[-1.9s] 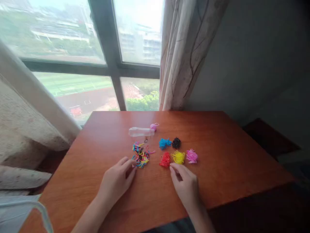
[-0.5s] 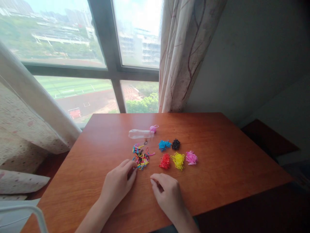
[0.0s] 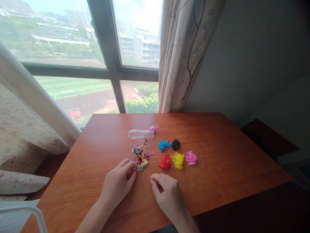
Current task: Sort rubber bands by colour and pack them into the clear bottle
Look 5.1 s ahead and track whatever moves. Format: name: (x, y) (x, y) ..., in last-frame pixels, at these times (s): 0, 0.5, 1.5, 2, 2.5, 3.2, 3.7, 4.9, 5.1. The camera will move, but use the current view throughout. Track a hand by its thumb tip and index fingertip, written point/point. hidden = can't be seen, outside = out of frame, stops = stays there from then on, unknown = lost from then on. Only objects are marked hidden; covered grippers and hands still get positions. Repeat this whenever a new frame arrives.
blue rubber band: (136, 170) (135, 170) (159, 146) hidden hidden hidden hidden hidden hidden
red rubber band: hidden hidden hidden hidden hidden hidden (145, 158) (141, 160) (138, 162)
left hand: (133, 171)/(136, 171) (132, 172)/(136, 171) (156, 148)/(156, 151) (159, 144)/(160, 143) (135, 160)/(136, 159) (132, 167)/(135, 165) (132, 167)/(135, 165) (137, 170)/(139, 167) (136, 168)/(138, 168)
right hand: (155, 180)/(150, 181) (155, 181)/(149, 181) (155, 181)/(149, 182) (155, 182)/(149, 182) (153, 179)/(148, 173) (147, 166)/(144, 159) (149, 160)/(148, 161) (143, 162)/(141, 165) (140, 163)/(138, 166)

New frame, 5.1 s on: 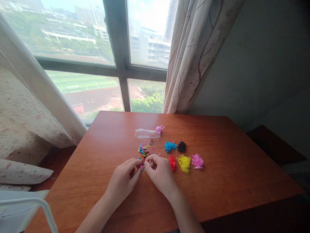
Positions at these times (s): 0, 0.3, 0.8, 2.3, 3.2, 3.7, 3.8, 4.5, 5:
red rubber band: (144, 161) (143, 162) (154, 157) hidden hidden hidden hidden hidden hidden
yellow rubber band: hidden hidden hidden (145, 168) (155, 170) (189, 168) (188, 167) hidden hidden
right hand: (146, 163)/(144, 166) (146, 164)/(140, 164) (158, 157)/(154, 158) (148, 172)/(144, 170) (158, 174)/(155, 176) (193, 172)/(189, 172) (193, 171)/(189, 171) (185, 173)/(181, 174) (167, 178)/(162, 178)

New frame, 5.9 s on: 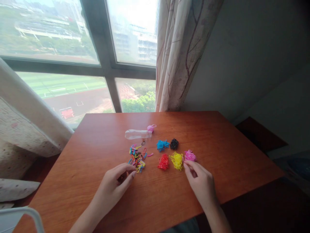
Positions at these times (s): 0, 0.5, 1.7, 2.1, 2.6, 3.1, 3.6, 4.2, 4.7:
pink rubber band: (184, 161) (192, 161) hidden hidden hidden hidden hidden hidden hidden
blue rubber band: (134, 173) (134, 173) (133, 174) (148, 155) (162, 142) hidden hidden hidden hidden
left hand: (135, 173)/(136, 175) (134, 172)/(135, 174) (129, 175)/(132, 175) (143, 159)/(145, 161) (159, 143)/(160, 143) (133, 156)/(135, 155) (127, 167)/(128, 169) (132, 171)/(134, 173) (130, 170)/(132, 171)
right hand: (187, 166)/(184, 164) (196, 163)/(194, 162) (155, 179)/(152, 184) (155, 180)/(151, 185) (155, 181)/(150, 184) (153, 180)/(151, 185) (146, 177)/(144, 176) (143, 174)/(142, 172) (144, 171)/(142, 173)

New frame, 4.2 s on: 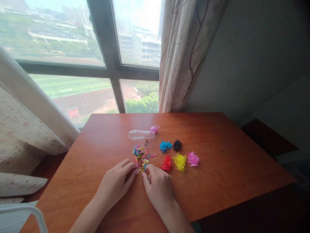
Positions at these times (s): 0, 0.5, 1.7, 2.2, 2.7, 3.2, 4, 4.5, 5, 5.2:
yellow rubber band: hidden (143, 166) (145, 164) (178, 163) (183, 165) hidden hidden hidden hidden hidden
blue rubber band: hidden hidden hidden (135, 170) (135, 170) (135, 170) (135, 170) (135, 169) (142, 159) (159, 147)
left hand: (135, 171)/(137, 173) (134, 170)/(136, 171) (132, 169)/(134, 171) (131, 169)/(134, 170) (132, 169)/(134, 170) (133, 171)/(134, 173) (131, 171)/(134, 171) (131, 170)/(134, 171) (139, 162)/(140, 164) (156, 150)/(157, 152)
right hand: (146, 174)/(146, 173) (147, 171)/(145, 173) (149, 168)/(146, 169) (179, 166)/(178, 169) (187, 166)/(185, 168) (165, 173)/(162, 178) (152, 177)/(150, 182) stops

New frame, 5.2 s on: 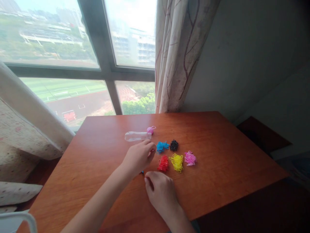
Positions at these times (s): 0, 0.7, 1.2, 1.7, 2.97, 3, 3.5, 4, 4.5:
black rubber band: (143, 174) (143, 174) (143, 174) (143, 174) (171, 150) (174, 149) hidden hidden hidden
left hand: (152, 151)/(154, 154) (145, 150)/(147, 152) (129, 170)/(130, 172) (130, 172)/(131, 175) (130, 172)/(132, 175) stops
right hand: (150, 179)/(147, 184) (149, 180)/(146, 183) (147, 178)/(145, 180) (147, 176)/(145, 178) (174, 152)/(172, 155) (177, 149)/(176, 152) (180, 142)/(178, 144) (178, 145)/(176, 146) (151, 181)/(147, 185)

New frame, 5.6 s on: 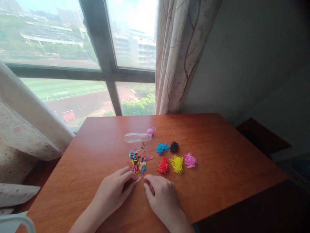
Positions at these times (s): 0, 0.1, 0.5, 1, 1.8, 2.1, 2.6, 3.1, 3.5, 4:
pink rubber band: (138, 180) (141, 181) (141, 184) (172, 164) (192, 164) hidden hidden hidden hidden hidden
left hand: (133, 180)/(135, 184) (134, 181)/(136, 186) (135, 181)/(138, 186) (130, 175)/(133, 177) (130, 175)/(133, 177) (131, 176)/(134, 177) (131, 174)/(131, 175) (128, 172)/(130, 172) (126, 166)/(128, 165) (126, 168)/(126, 169)
right hand: (149, 185)/(145, 184) (148, 185)/(144, 183) (147, 185)/(146, 190) (176, 169)/(173, 168) (196, 167)/(195, 165) (189, 169)/(186, 168) (155, 182)/(151, 185) (154, 183)/(150, 188) stops

